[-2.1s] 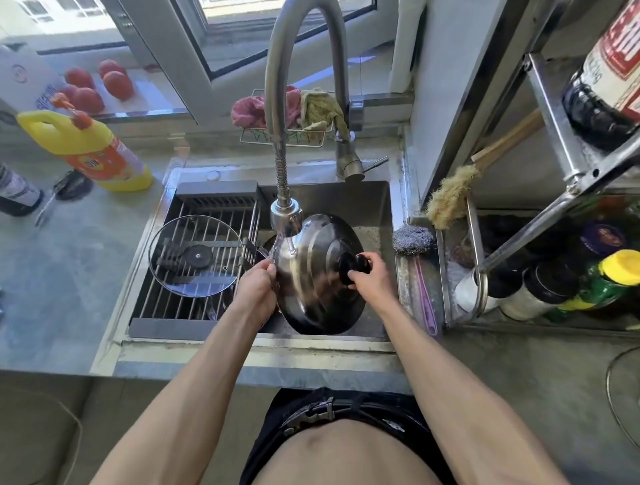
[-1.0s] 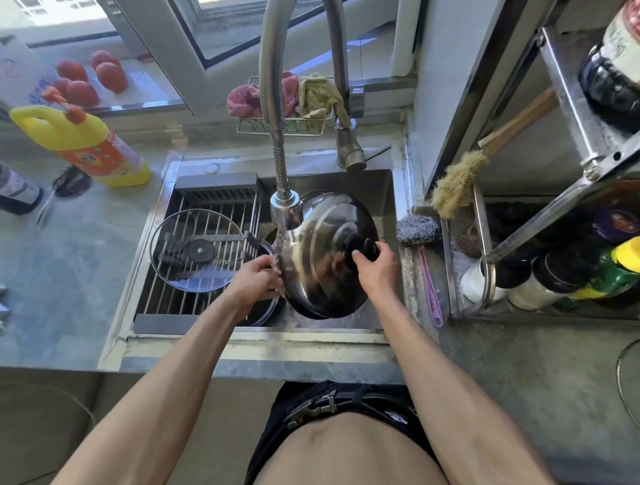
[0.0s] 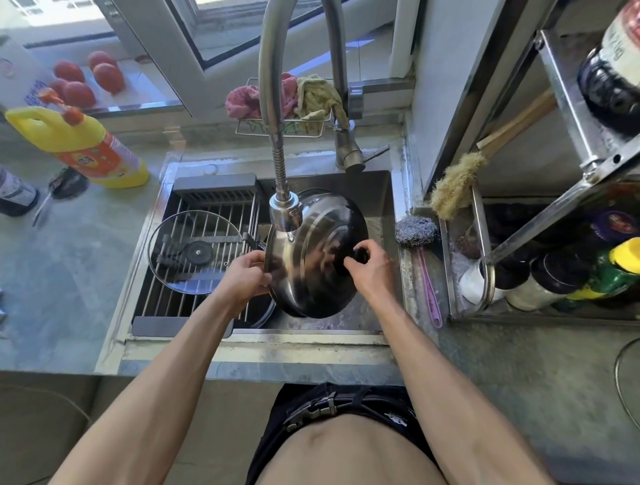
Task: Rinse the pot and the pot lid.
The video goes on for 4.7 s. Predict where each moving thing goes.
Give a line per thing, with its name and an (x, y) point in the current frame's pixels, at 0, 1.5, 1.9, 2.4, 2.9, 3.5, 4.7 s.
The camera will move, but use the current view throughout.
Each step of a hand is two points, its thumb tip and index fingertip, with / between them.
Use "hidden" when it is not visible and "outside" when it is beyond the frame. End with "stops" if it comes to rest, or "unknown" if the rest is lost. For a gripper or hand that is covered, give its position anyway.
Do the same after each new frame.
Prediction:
stainless steel pot lid with black knob: (316, 253) (312, 244) (317, 244) (320, 261) (317, 256) (317, 247) (336, 255)
left hand: (266, 284)/(279, 267) (265, 239)/(274, 230) (271, 284)/(283, 272) (273, 294)/(280, 284) (268, 264)/(279, 253) (274, 270)/(283, 259) (314, 267)/(317, 269)
right hand: (347, 259)/(352, 251) (345, 248)/(348, 252) (348, 246)/(352, 251) (349, 252)/(355, 253) (352, 247)/(357, 246) (353, 243)/(358, 241) (357, 206)/(361, 233)

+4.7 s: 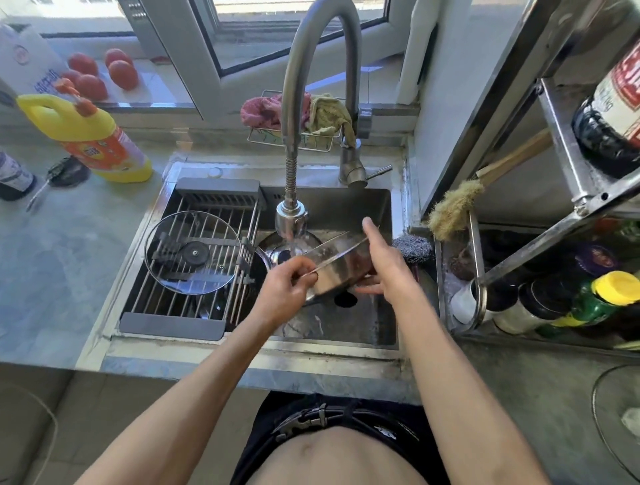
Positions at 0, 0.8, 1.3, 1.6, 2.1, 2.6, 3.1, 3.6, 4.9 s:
stainless steel pot lid with black knob: (335, 266) (308, 249) (299, 247) (306, 244) (283, 227) (298, 229) (304, 252) (323, 275) (325, 263)
left hand: (313, 276)/(316, 277) (275, 300)/(281, 284) (271, 306)/(264, 269) (270, 296)/(264, 261) (252, 276)/(242, 247) (261, 244)/(255, 242) (260, 276)/(261, 260) (286, 301)/(294, 304) (289, 302)/(294, 300)
right hand: (359, 220)/(359, 246) (353, 284)/(352, 275) (347, 264)/(352, 240) (324, 283)/(331, 266) (303, 303)/(283, 281) (334, 284)/(320, 263) (365, 289)/(356, 295) (376, 262)/(360, 271) (366, 260)/(374, 243)

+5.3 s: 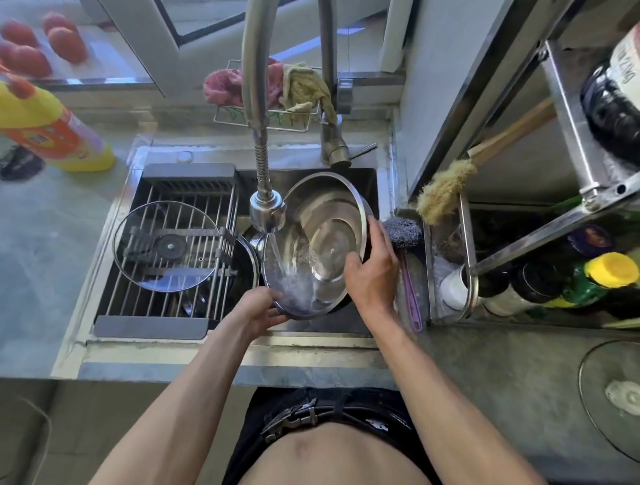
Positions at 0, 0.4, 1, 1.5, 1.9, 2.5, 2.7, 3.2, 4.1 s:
stainless steel pot lid with black knob: (315, 245) (315, 237) (297, 232) (283, 230) (272, 242) (304, 250) (294, 240) (280, 257) (287, 235)
left hand: (281, 303)/(288, 295) (279, 298)/(286, 287) (249, 291)/(244, 284) (244, 290)/(241, 266) (223, 273)/(224, 248) (261, 308)/(268, 289) (255, 301)/(256, 276) (227, 292)/(234, 267) (245, 296)/(237, 279)
right hand: (357, 256)/(370, 216) (360, 255)/(368, 215) (356, 245)/(362, 210) (347, 247)/(350, 216) (329, 269)/(331, 257) (352, 259)/(357, 226) (348, 263)/(359, 223) (340, 271)/(338, 261) (346, 257)/(355, 220)

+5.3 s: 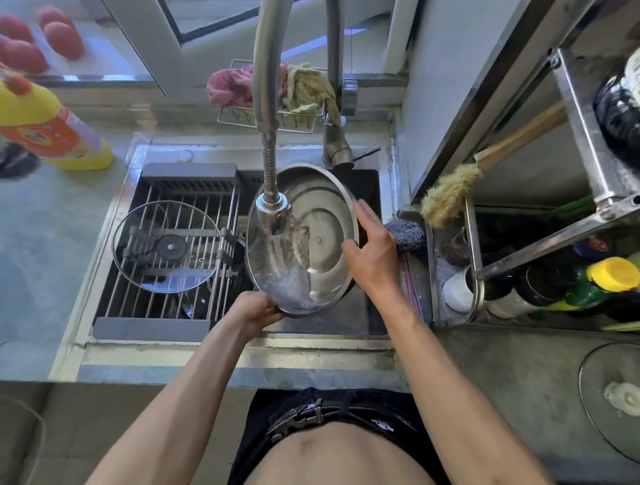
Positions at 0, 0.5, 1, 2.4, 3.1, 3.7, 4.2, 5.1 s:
stainless steel pot lid with black knob: (302, 240) (293, 242) (292, 270) (281, 239) (277, 219) (315, 246) (297, 235) (291, 241)
left hand: (277, 309)/(284, 300) (237, 289)/(233, 275) (226, 266)/(225, 265) (261, 283)/(242, 255) (255, 272)/(233, 229) (267, 295)/(273, 263) (258, 286)/(259, 257) (256, 287)/(253, 253)
right hand: (352, 244)/(353, 200) (352, 261)/(360, 231) (346, 272)/(354, 260) (330, 276)/(335, 266) (297, 274)/(303, 260) (269, 247)/(270, 214) (298, 259)/(299, 227) (309, 291)/(321, 272)

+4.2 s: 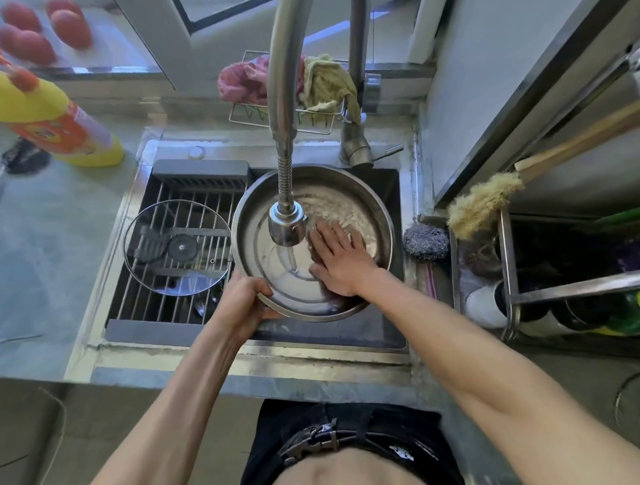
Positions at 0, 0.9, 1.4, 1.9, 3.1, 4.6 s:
stainless steel pot lid with black knob: (312, 242) (305, 246) (290, 225) (288, 252) (305, 272) (318, 291)
left hand: (270, 297)/(272, 264) (268, 297)/(265, 259) (268, 282)/(250, 243) (242, 264)/(239, 247) (274, 285)/(263, 261) (276, 246)/(277, 257)
right hand: (311, 265)/(313, 230) (323, 299)/(335, 277) (290, 295)/(287, 291) (354, 298)/(328, 271) (321, 314)/(320, 304) (328, 234)/(336, 217)

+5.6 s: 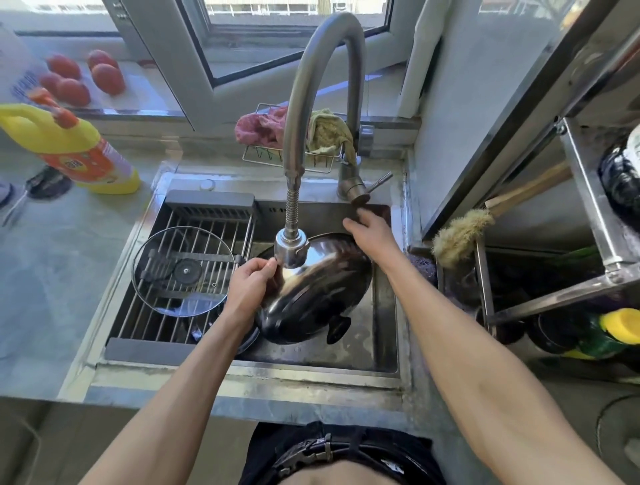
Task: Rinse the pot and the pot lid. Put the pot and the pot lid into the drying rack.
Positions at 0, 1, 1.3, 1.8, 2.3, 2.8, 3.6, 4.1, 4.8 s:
stainless steel pot lid with black knob: (315, 288) (304, 305) (303, 306) (305, 302) (278, 281) (233, 251) (184, 216) (161, 229) (89, 248)
glass lid with black knob: (184, 271) (184, 271) (184, 271) (184, 271) (184, 271) (184, 271) (184, 272) (89, 233) (33, 247)
left hand: (273, 263)/(278, 276) (281, 281)/(275, 291) (283, 277)/(277, 290) (272, 297)/(274, 298) (244, 246)/(233, 238) (182, 272)/(195, 268) (138, 267)/(137, 272) (35, 228)/(35, 233) outside
right hand: (342, 219)/(354, 210) (327, 330)/(350, 290) (328, 332)/(353, 295) (331, 345)/(348, 314) (310, 299)/(316, 319) (267, 272)/(259, 293) (216, 230)/(201, 235) (184, 234)/(181, 238) (94, 251)/(93, 253)

